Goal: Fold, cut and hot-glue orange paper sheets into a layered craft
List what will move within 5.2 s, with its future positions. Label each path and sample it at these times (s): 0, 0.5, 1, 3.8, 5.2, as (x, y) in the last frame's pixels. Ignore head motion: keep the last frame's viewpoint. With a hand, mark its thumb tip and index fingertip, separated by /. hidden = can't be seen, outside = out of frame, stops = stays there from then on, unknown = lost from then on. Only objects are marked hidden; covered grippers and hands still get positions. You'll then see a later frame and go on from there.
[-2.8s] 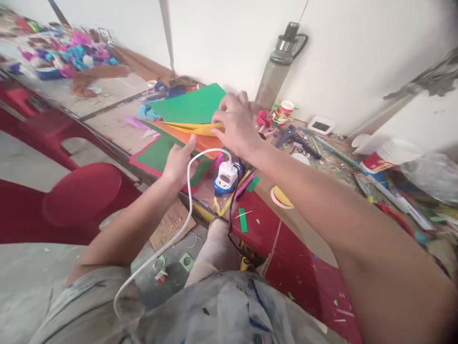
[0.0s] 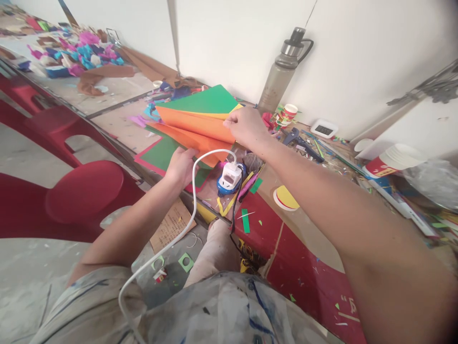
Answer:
orange paper sheets: (195, 132) (197, 136) (203, 135) outside (333, 210)
large green paper sheet: (200, 101) (198, 105) (196, 108) (194, 113) (194, 113)
yellow paper sheet with cutout: hidden (235, 114) (243, 113) (244, 120) (244, 120)
right hand: (227, 123)/(225, 130) (220, 129)/(223, 138) (219, 129)/(216, 133) outside (312, 254)/(307, 206)

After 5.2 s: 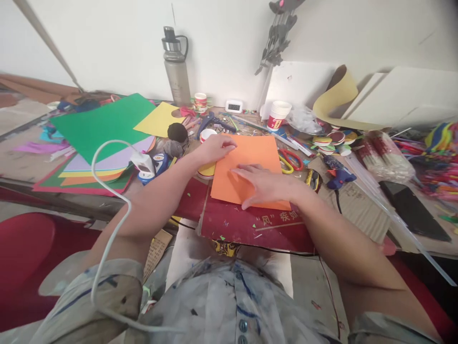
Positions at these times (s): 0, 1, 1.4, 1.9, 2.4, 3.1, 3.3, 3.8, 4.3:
orange paper sheets: (247, 167) (252, 157) (258, 151) (255, 157) (254, 163) (250, 160) (250, 156) (252, 151) (253, 150)
left hand: (232, 147)/(235, 149) (244, 158)/(242, 152) (240, 151)/(238, 149) (242, 157)/(238, 155) (243, 155)/(238, 156) (241, 159)/(235, 160) (242, 152)/(235, 155) (242, 156)/(239, 152) (242, 156)/(240, 155)
right hand: (240, 207)/(230, 172) (270, 147)/(262, 146) (235, 197)/(233, 178) (235, 202)/(234, 192) (247, 172)/(249, 182) (262, 152)/(258, 151) (263, 154)/(258, 148) (262, 151)/(280, 164) (264, 147)/(273, 163)

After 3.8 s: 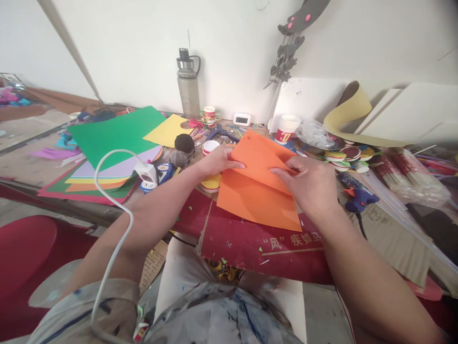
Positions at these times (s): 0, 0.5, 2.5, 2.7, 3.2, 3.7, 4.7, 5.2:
orange paper sheets: (260, 164) (261, 163) (265, 168) (263, 170) (270, 147) (280, 136) (254, 172) (249, 169)
left hand: (250, 169)/(247, 164) (249, 169)/(247, 167) (248, 171)/(247, 168) (242, 185)/(246, 181) (246, 148)/(243, 154) (247, 142)/(240, 151) (229, 131)/(236, 135) (233, 145)/(233, 140)
right hand: (271, 165)/(291, 179) (274, 160)/(284, 177) (280, 173)/(289, 173) (285, 187)/(286, 184) (295, 149)/(293, 148) (306, 142)/(305, 144) (286, 177)/(284, 177) (293, 189)/(274, 184)

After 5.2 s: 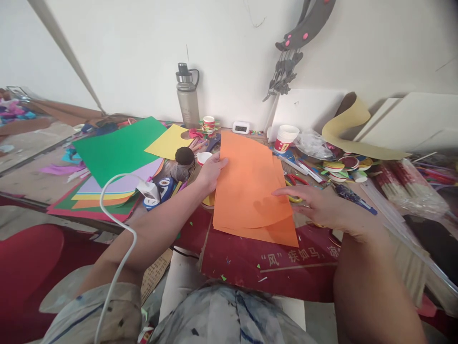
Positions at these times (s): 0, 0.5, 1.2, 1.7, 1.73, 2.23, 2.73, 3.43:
orange paper sheets: (249, 183) (257, 173) (258, 188) (255, 191) (255, 189) (254, 188) (257, 192) (258, 186)
left hand: (233, 160)/(233, 154) (233, 152)/(233, 144) (239, 161)/(235, 153) (236, 168)/(235, 157) (236, 168)/(235, 156) (235, 170)/(234, 160) (237, 171)/(234, 161) (240, 167)/(235, 158)

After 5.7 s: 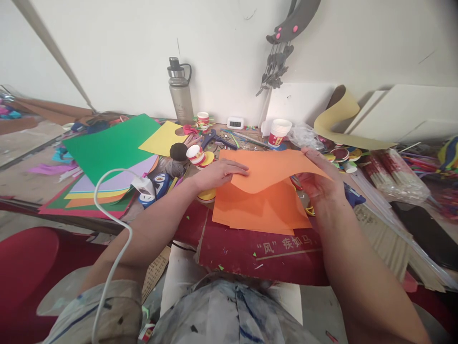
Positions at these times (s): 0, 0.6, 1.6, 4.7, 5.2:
orange paper sheets: (263, 174) (264, 178) (253, 183) (270, 159) (285, 146)
left hand: (231, 175)/(249, 178) (226, 178)/(240, 182) (229, 182)/(234, 185) (244, 155)/(238, 143) (220, 184)/(217, 173)

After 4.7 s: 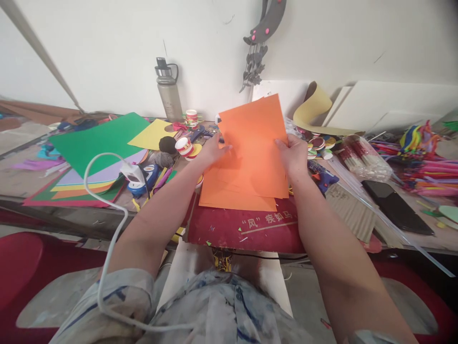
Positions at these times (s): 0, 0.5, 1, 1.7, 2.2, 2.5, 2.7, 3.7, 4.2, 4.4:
orange paper sheets: (254, 149) (265, 135) (278, 118) (276, 114) (271, 114) (249, 145) (242, 169) (244, 190) (237, 194) (236, 193)
short red and white paper cup: (184, 146) (184, 146) (184, 144) (194, 150) (186, 151) (179, 153) stops
left hand: (230, 146)/(224, 136) (206, 171)/(204, 163) (198, 175)/(201, 164) (209, 143)/(207, 135) unknown

